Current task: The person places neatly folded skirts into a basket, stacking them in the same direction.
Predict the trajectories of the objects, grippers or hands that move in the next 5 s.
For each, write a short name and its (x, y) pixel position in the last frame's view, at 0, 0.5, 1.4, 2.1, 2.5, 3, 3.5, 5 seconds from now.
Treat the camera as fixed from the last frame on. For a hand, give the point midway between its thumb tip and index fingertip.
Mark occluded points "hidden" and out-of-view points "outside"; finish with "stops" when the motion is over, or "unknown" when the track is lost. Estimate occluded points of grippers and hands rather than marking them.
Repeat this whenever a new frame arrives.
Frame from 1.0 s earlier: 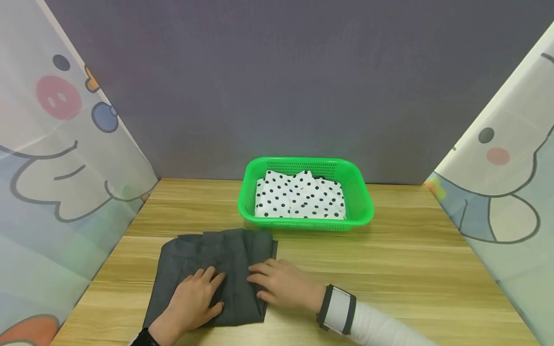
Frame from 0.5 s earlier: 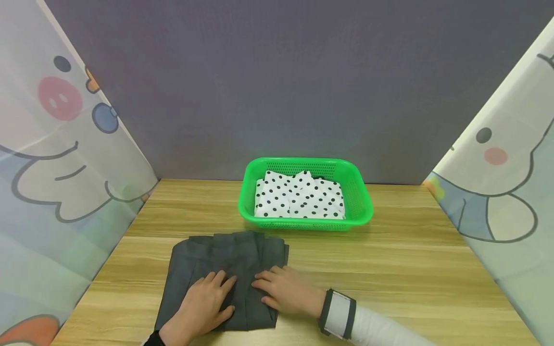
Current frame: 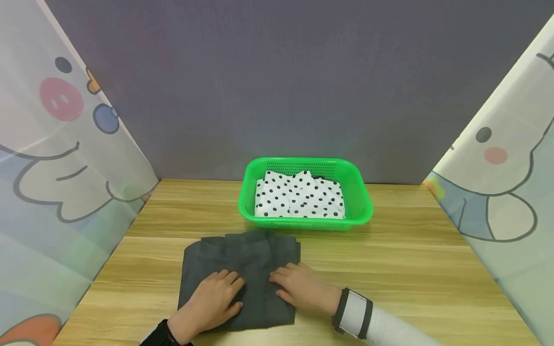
folded dark gray skirt: (241, 280) (261, 279) (293, 280) (306, 278) stops
left hand: (240, 302) (235, 296) (256, 297) (270, 293) (265, 277) (257, 270) (262, 275) (262, 279)
right hand: (271, 294) (292, 290) (325, 289) (339, 291) (342, 278) (344, 270) (337, 271) (341, 282)

